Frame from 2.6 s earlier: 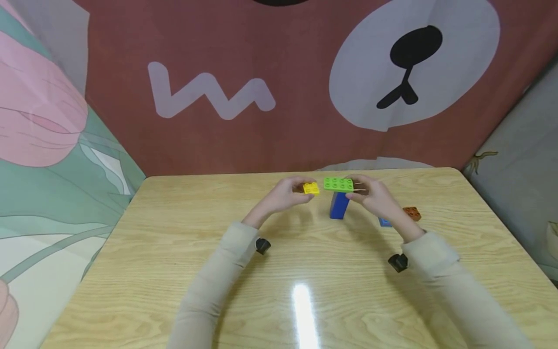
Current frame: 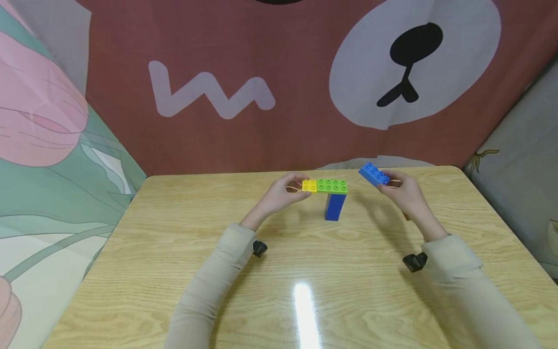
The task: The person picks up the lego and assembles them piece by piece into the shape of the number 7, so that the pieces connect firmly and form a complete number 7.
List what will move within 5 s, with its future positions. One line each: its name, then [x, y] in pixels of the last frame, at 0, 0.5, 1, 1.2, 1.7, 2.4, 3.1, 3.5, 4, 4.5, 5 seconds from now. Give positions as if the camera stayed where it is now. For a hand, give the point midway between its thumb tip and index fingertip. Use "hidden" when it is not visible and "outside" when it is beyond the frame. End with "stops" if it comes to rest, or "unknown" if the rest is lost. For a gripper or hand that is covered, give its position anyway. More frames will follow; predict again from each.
dark blue lego column with green plate: [334, 201] [334, 201] [334, 201] [334, 201] [334, 201] [334, 201] [333, 213] stops
long light blue lego brick: [374, 175] [355, 161] [331, 171] [326, 175] [321, 178] [320, 181] [314, 181] stops
right hand: [383, 177] [367, 163] [343, 171] [337, 176] [332, 179] [330, 182] [318, 187] [315, 184] stops

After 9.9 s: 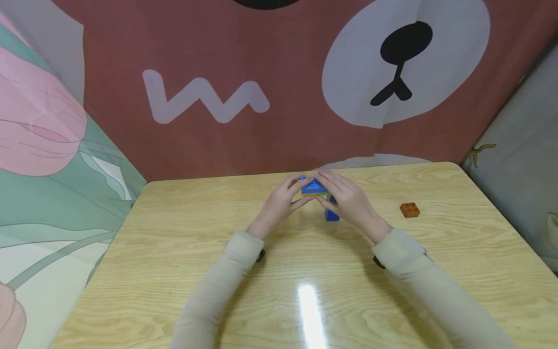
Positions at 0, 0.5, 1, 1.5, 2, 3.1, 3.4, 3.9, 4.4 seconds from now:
dark blue lego column with green plate: [331, 212] [329, 201] [324, 201] stops
long light blue lego brick: [314, 186] [311, 184] [306, 184] stops
small orange-brown lego brick: [410, 209] [410, 209] [410, 209] [409, 210] [407, 210] [347, 172] [331, 180] [324, 182] [324, 182]
left hand: [315, 189] [309, 187] [303, 186] [301, 185] [302, 185] [302, 183] [301, 183] [300, 183] [312, 187]
right hand: [320, 187] [372, 180] [409, 196] [415, 208] [408, 208] [351, 170] [333, 179] [325, 181] [326, 181]

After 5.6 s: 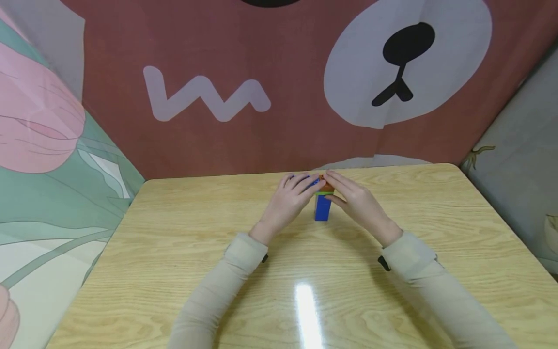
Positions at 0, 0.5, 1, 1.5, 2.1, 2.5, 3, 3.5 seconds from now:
small yellow lego brick: hidden hidden hidden hidden [298, 193] [298, 196] [293, 202] [292, 211]
dark blue lego column with green plate: [323, 206] [322, 206] [323, 205] [322, 206] [323, 210] [325, 219] [323, 225] [321, 231]
long light blue lego brick: [308, 180] [308, 180] [308, 182] [305, 184] [304, 182] [303, 188] [299, 194] [298, 202]
small orange-brown lego brick: [327, 185] [327, 185] [327, 183] [327, 183] [326, 181] [324, 187] [319, 193] [316, 201]
left hand: [320, 188] [321, 189] [320, 189] [303, 186] [295, 182] [294, 186] [290, 195] [289, 204]
right hand: [329, 188] [329, 188] [330, 185] [331, 182] [331, 180] [330, 185] [327, 194] [326, 201]

